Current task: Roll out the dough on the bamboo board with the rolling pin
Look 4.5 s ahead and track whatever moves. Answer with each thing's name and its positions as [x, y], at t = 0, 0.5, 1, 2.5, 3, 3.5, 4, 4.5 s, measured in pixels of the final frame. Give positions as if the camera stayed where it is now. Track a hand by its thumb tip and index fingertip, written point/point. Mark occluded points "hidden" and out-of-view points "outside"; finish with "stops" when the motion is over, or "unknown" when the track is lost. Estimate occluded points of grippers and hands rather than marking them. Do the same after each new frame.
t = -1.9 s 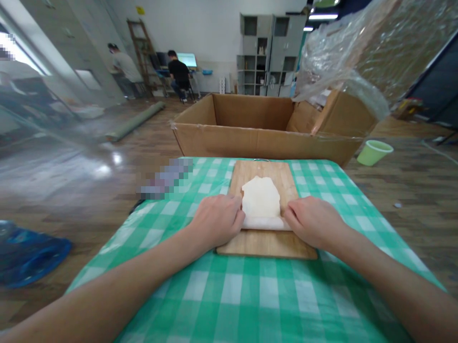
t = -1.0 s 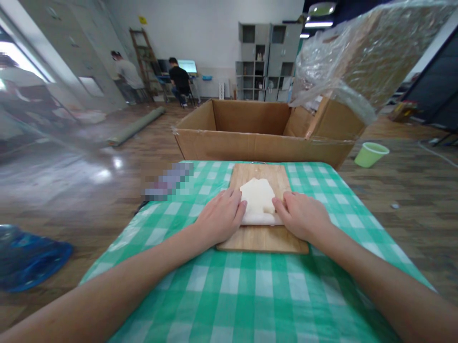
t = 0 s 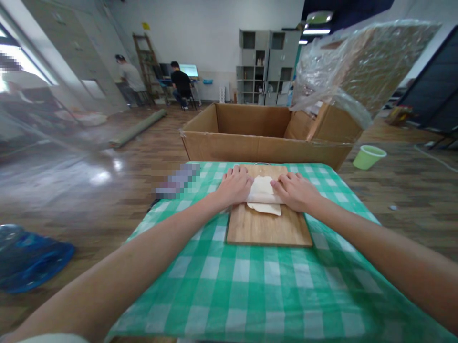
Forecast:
wooden rolling pin: [264, 198] [263, 191] [265, 204] [265, 177] [264, 186] [264, 183] [262, 173] [262, 170]

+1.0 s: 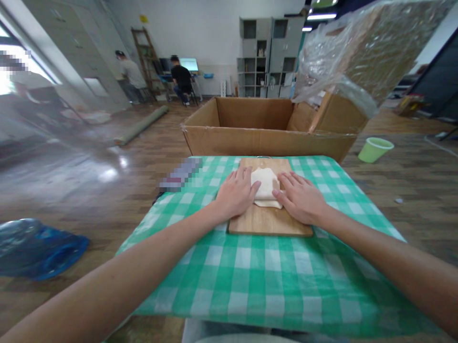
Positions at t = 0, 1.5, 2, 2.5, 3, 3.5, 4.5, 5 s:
wooden rolling pin: [266, 196] [266, 170] [265, 179] [265, 176] [263, 166] [263, 163] [263, 165] [263, 171]
left hand: [258, 183]/[254, 171] [262, 161]/[259, 160] [262, 175]/[254, 169] [262, 169]/[256, 169] [260, 154]/[255, 158] [256, 150]/[255, 150] [258, 154]/[255, 155] [258, 166]/[253, 166]
right hand: [274, 192]/[278, 178] [267, 154]/[268, 156] [266, 176]/[273, 165] [265, 170]/[268, 163] unknown

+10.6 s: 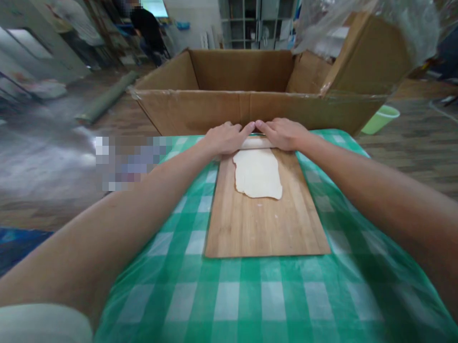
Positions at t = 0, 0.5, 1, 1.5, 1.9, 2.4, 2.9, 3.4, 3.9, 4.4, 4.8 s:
wooden rolling pin: [255, 143] [256, 143] [258, 156] [260, 159] [256, 143] [253, 140] [255, 138] [254, 142] [259, 154] [256, 166] [255, 150]
left hand: [250, 136]/[249, 130] [251, 131]/[243, 138] [256, 158]/[242, 147] [258, 158]/[243, 143] [251, 136]/[253, 128] [245, 130]/[248, 125] [243, 127]/[244, 128] [248, 132]/[245, 133] [250, 148]/[249, 146] [250, 174]/[238, 153] [249, 139]/[247, 137]
right hand: [257, 127]/[262, 134] [257, 127]/[263, 134] [261, 161]/[273, 141] [265, 165]/[270, 145] unknown

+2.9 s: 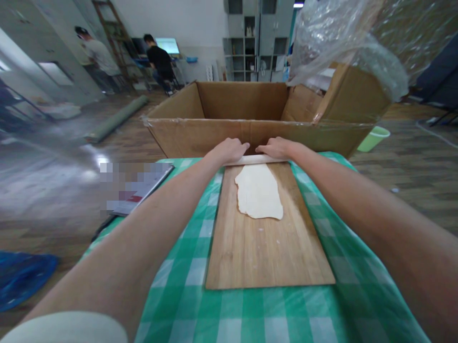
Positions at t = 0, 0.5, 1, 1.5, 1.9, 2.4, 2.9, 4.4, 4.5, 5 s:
wooden rolling pin: [255, 159] [255, 163] [260, 176] [257, 189] [256, 171] [254, 164] [256, 175] [253, 172] [254, 170] [252, 164]
left hand: [245, 149]/[245, 149] [249, 154]/[247, 155] [252, 171]/[250, 167] [252, 196]/[240, 175] [250, 161]/[248, 159] [248, 153]/[251, 145] [251, 170]/[249, 166] [248, 164]/[245, 157] [247, 160]/[244, 153] [248, 156]/[246, 148]
right hand: [260, 153]/[257, 154] [257, 154]/[267, 161] [261, 179]/[271, 161] [264, 218]/[272, 178] [260, 164]/[264, 159] [256, 151]/[260, 155] [259, 172]/[270, 155] [257, 164]/[261, 151] [257, 159]/[260, 148] [254, 156]/[252, 151]

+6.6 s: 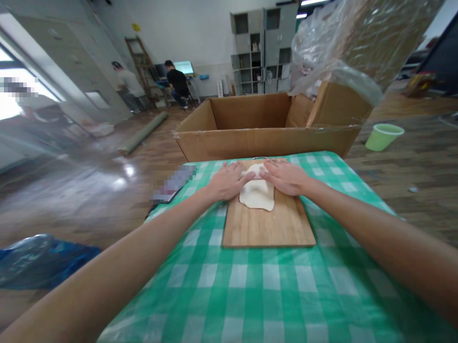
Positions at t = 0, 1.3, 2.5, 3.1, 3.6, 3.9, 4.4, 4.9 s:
wooden rolling pin: [255, 175] [259, 172] [256, 186] [258, 173] [258, 168] [258, 165] [258, 165] [257, 173]
left hand: [253, 174]/[246, 168] [252, 167]/[251, 161] [255, 195]/[244, 178] [251, 165]/[251, 159] [253, 157]/[254, 153] [251, 156]/[251, 160] [251, 155]/[247, 160] [251, 168]/[251, 166]
right hand: [260, 174]/[261, 164] [261, 164]/[269, 158] [265, 201]/[268, 177] [260, 165]/[263, 155] unknown

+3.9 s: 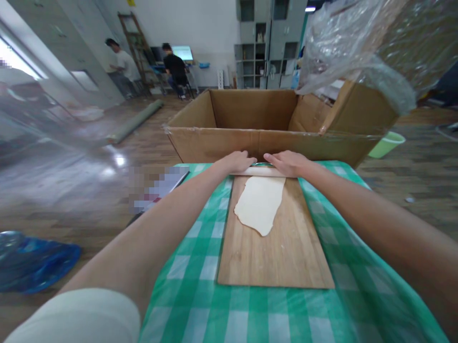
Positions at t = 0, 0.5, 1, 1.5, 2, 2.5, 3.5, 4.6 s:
wooden rolling pin: [261, 171] [261, 171] [261, 183] [259, 206] [267, 217] [258, 206] [264, 193] [263, 234]
flat sheet of white dough: [260, 202] [259, 201] [259, 202] [261, 209] [261, 212] [260, 205] [264, 203] [268, 216]
left hand: [255, 161]/[253, 164] [254, 159]/[249, 164] [254, 177]/[254, 173] [253, 215]/[246, 196] [245, 234]/[241, 207] [252, 230]/[242, 209] [252, 182]/[250, 176] [246, 256]/[246, 214]
right hand: [264, 157]/[270, 166] [265, 158]/[269, 162] [267, 179]/[278, 159] [256, 252]/[276, 201] [257, 276]/[273, 216] [279, 209]/[281, 203] [279, 182]/[282, 178] [273, 310]/[286, 238]

